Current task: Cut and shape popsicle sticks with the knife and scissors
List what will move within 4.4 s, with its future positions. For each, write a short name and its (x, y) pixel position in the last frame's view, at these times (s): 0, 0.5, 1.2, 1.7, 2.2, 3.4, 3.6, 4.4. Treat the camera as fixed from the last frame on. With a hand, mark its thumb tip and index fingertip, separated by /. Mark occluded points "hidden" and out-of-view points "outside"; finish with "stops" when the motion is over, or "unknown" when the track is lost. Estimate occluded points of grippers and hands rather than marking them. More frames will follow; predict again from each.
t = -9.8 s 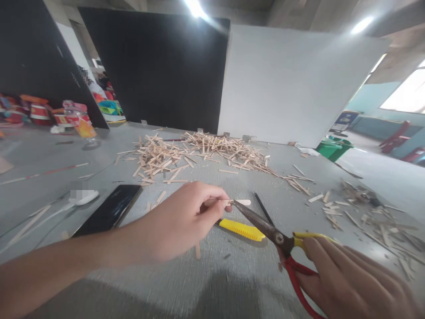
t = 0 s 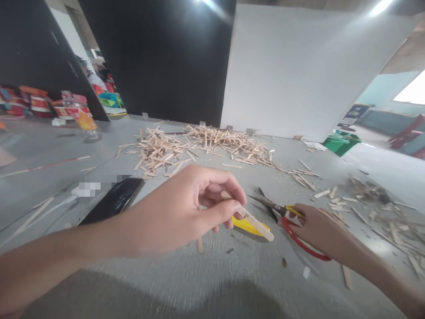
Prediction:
yellow and black utility knife: (247, 225) (247, 225) (247, 225) (250, 228) (291, 213) (293, 251) (293, 250) (288, 260)
notched wooden popsicle stick: (248, 216) (251, 235) (245, 208) (243, 212) (236, 210) (243, 223) (243, 225) (244, 227)
left hand: (245, 205)/(243, 213) (248, 220)/(246, 228) (257, 213)/(254, 229) (243, 202)/(248, 212) (247, 208)/(244, 177) (250, 235)/(248, 235) stops
right hand: (281, 218)/(293, 225) (270, 235)/(257, 229) (257, 234)/(249, 242) (273, 232)/(250, 224) (290, 207)/(290, 202) (264, 240)/(257, 229) (263, 239)/(257, 229) (261, 242)/(254, 231)

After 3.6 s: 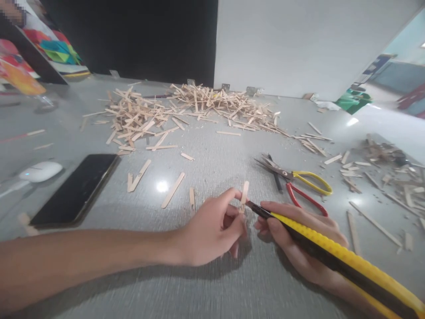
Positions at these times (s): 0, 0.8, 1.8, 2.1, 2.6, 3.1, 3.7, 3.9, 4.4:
yellow and black utility knife: (325, 247) (318, 264) (326, 265) (319, 274) (326, 255) (326, 260) (335, 252) (329, 252) (306, 263)
left hand: (252, 216)/(248, 215) (252, 218)/(247, 218) (251, 217)/(246, 218) (252, 206)/(247, 209) (254, 202)/(245, 207) (255, 205)/(252, 201) (255, 205)/(244, 206) (252, 206)/(244, 197) (247, 206)/(245, 207)
right hand: (268, 219)/(261, 209) (266, 224)/(257, 213) (262, 220)/(254, 216) (262, 227)/(251, 216) (264, 216)/(255, 209) (262, 222)/(253, 212) (274, 215)/(263, 203) (273, 208)/(263, 195) (253, 214)/(242, 211)

